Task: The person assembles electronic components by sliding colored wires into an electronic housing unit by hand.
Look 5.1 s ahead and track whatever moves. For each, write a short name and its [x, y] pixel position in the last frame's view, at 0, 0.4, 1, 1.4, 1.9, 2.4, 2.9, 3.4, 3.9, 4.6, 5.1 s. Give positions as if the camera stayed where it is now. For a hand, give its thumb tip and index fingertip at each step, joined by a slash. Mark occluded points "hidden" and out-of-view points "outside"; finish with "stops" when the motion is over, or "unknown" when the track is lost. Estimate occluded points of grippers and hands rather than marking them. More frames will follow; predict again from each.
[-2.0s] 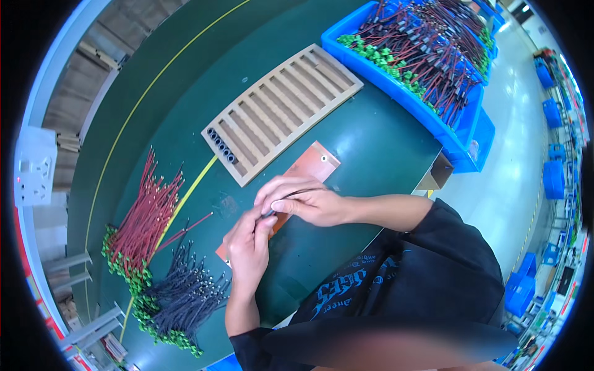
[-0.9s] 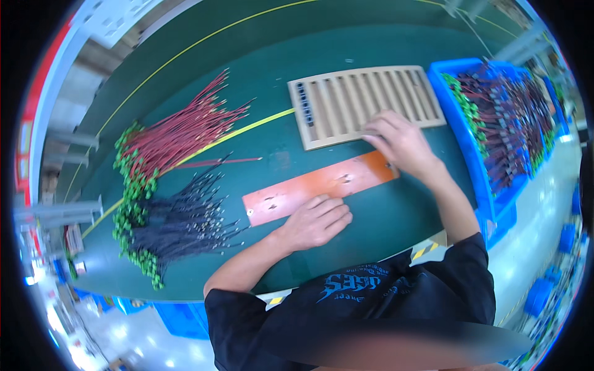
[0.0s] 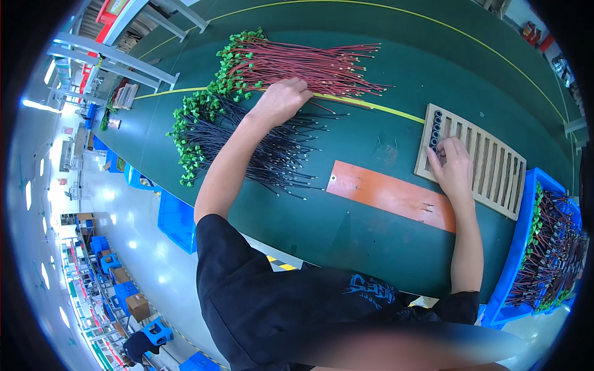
black cylindrical ferrite sleeve: [433, 148] [433, 148] [442, 151] [446, 151] hidden hidden hidden hidden [447, 212] [460, 195] [453, 199]
red wire with green connector: [320, 96] [265, 92] [276, 134] [233, 110] [160, 60] [463, 208] [467, 207] [452, 210] [452, 204] stops
black wire with green connector: hidden hidden hidden hidden [162, 60] [467, 206] [467, 210] [450, 211] [452, 205] stops
left hand: [301, 100]/[304, 97] [247, 114]/[255, 109] [257, 126]/[261, 121] [224, 113]/[227, 110] [201, 69]/[209, 57] [454, 205]/[450, 212] [447, 207]/[441, 216] [422, 210]/[419, 207] [443, 206]/[435, 213] stops
right hand: [430, 150]/[441, 151] [434, 153]/[445, 153] [440, 153]/[447, 152] [441, 153]/[449, 150] [470, 157]/[469, 153] [471, 215]/[460, 205] [487, 210]/[478, 202] [470, 207]/[460, 201] [467, 205]/[479, 184] [490, 193]/[482, 187] [486, 193]/[477, 190]

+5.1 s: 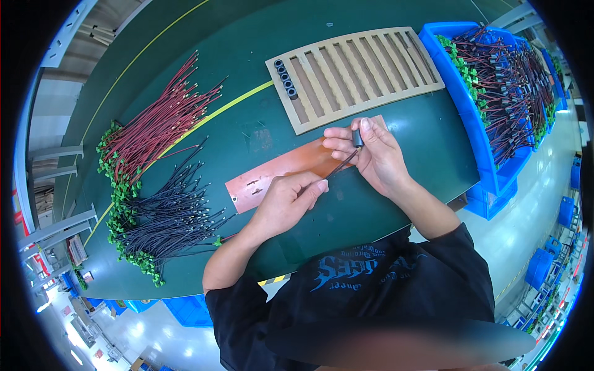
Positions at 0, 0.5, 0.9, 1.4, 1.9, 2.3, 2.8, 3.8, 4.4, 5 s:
black cylindrical ferrite sleeve: [357, 138] [349, 147] [355, 155] [328, 188] [329, 189] [303, 201] [310, 187] [308, 186] [296, 183] hidden
red wire with green connector: [334, 171] [329, 171] [332, 178] [354, 166] [315, 196] [302, 200] [301, 190] [301, 187] [297, 183] [312, 124]
black wire with green connector: [335, 172] [330, 172] [333, 179] [354, 167] [316, 198] [298, 208] [302, 197] [306, 188] [298, 186] [310, 125]
left hand: [324, 185]/[323, 191] [320, 184]/[321, 192] [320, 195]/[323, 203] [293, 239]/[293, 229] [247, 230]/[249, 216] [229, 210]/[232, 201] [232, 207]/[234, 199] [242, 217]/[237, 212] [245, 211]/[239, 205] [300, 196]/[307, 174]
right hand: [368, 121]/[352, 129] [359, 134]/[341, 124] [368, 143]/[339, 143] [333, 178]/[317, 192] [340, 178]/[325, 184] [308, 195]/[293, 195] [311, 179]/[303, 185] [312, 178]/[302, 183] [291, 179]/[288, 185] [304, 181]/[311, 180]

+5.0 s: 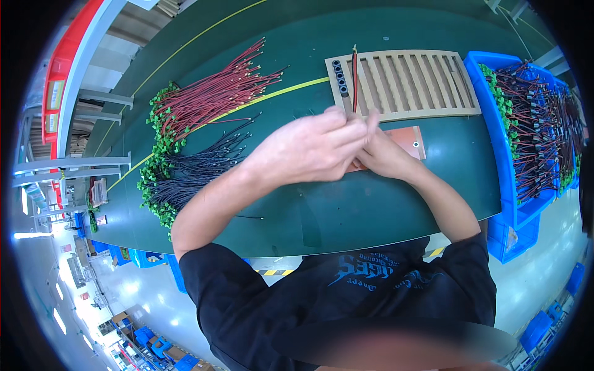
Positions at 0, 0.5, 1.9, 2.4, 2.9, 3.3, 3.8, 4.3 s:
black cylindrical ferrite sleeve: hidden hidden [329, 147] [336, 145] [292, 159] [295, 154] [332, 139] [319, 143]
red wire with green connector: [355, 96] [331, 124] [317, 128] [325, 123] [285, 146] [287, 141] [327, 126] [319, 129]
black wire with green connector: [354, 96] [330, 125] [318, 130] [326, 129] [286, 149] [288, 143] [328, 128] [322, 133]
left hand: [336, 144]/[345, 126] [293, 133]/[293, 122] [308, 140]/[309, 139] [315, 142]/[310, 138] [272, 160]/[268, 160] [273, 158]/[270, 157] [316, 147]/[312, 145] [315, 153]/[310, 150]
right hand: [341, 143]/[346, 146] [338, 139]/[345, 148] [327, 146]/[325, 145] [337, 139]/[338, 141] [288, 151]/[288, 155] [296, 144]/[295, 149] [334, 130]/[330, 136] [320, 140]/[315, 141]

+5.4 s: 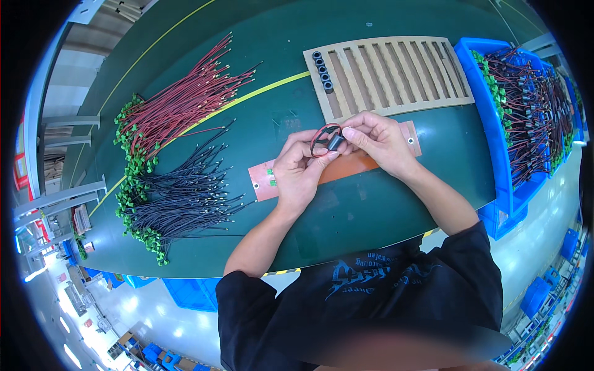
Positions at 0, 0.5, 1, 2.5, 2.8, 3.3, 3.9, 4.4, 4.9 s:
black cylindrical ferrite sleeve: [335, 142] [339, 144] [341, 149] hidden hidden hidden hidden [362, 152] [351, 155]
red wire with green connector: [318, 134] [325, 134] [325, 141] [306, 158] [309, 157] [383, 132] [311, 159] [366, 158] [364, 149]
black wire with green connector: [323, 137] [327, 139] [327, 144] [305, 166] [308, 164] [386, 133] [311, 165] [361, 162] [364, 150]
left hand: [332, 154]/[325, 152] [336, 155]/[329, 152] [343, 160]/[332, 150] [375, 141]/[380, 138] [377, 139]/[382, 135] [376, 141]/[379, 139] [379, 142]/[381, 140] [367, 159]/[364, 138] [352, 162]/[348, 151]
right hand: [346, 132]/[339, 130] [351, 130]/[341, 130] [356, 136]/[354, 135] [384, 136]/[376, 127] [384, 136]/[377, 128] [397, 125]/[388, 116] [385, 136]/[375, 128] [388, 140]/[387, 136] [385, 141]/[391, 143]

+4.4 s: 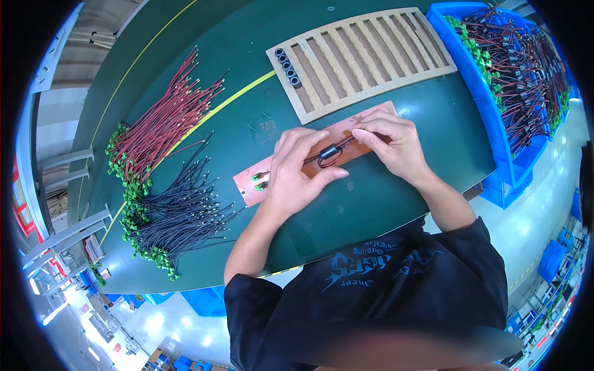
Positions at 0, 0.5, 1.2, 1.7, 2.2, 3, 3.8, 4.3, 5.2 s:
black cylindrical ferrite sleeve: [329, 151] [321, 154] [322, 146] [330, 144] [340, 137] [348, 138] stops
red wire with green connector: [334, 158] [333, 146] [340, 135] [347, 133] [358, 127] [364, 125] [369, 122] stops
black wire with green connector: [329, 162] [334, 148] [341, 137] [348, 134] [359, 129] [364, 127] [370, 124] stops
left hand: [336, 158]/[328, 137] [323, 162]/[316, 152] [324, 157]/[316, 142] [330, 156]/[323, 138] [340, 145]/[336, 131] [340, 138]/[342, 128] [349, 139]/[352, 129] [354, 143]/[351, 129] [352, 145]/[352, 126]
right hand: [355, 133]/[354, 129] [355, 134]/[362, 134] [374, 113]/[381, 114] [381, 111]/[389, 114] [389, 108]/[395, 110] [393, 104]/[399, 108] [396, 103]/[402, 107] [400, 105]/[404, 108] [408, 105]/[405, 107]

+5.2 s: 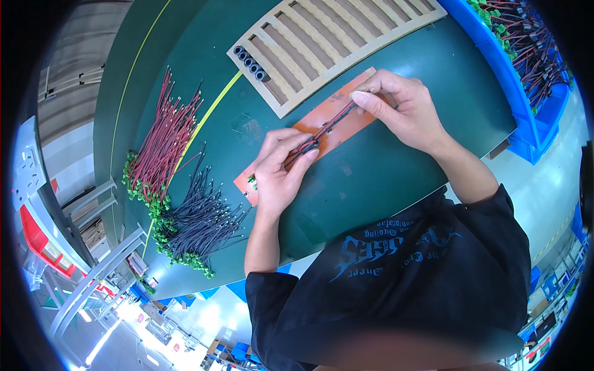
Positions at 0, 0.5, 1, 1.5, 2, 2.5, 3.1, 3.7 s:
black cylindrical ferrite sleeve: [309, 147] [316, 141] [313, 140] [305, 138] [292, 162] stops
red wire with green connector: [324, 129] [330, 123] [329, 120] [319, 120] [305, 145] [307, 144] [310, 137] [304, 147]
black wire with green connector: [326, 131] [331, 125] [330, 122] [320, 122] [307, 147] [309, 145] [311, 139] [305, 149]
left hand: [315, 152]/[308, 134] [311, 146]/[310, 135] [317, 145]/[307, 132] [310, 140]/[301, 132] [293, 171]/[282, 161] [299, 164]/[288, 157] [302, 157]/[292, 149] [304, 161]/[292, 152]
right hand: [356, 101]/[358, 101] [354, 96]/[358, 93] [357, 90]/[361, 88] [345, 90]/[350, 88] [331, 110]/[337, 112] [334, 113]/[338, 117] [337, 108]/[338, 109] [312, 141]/[315, 137]

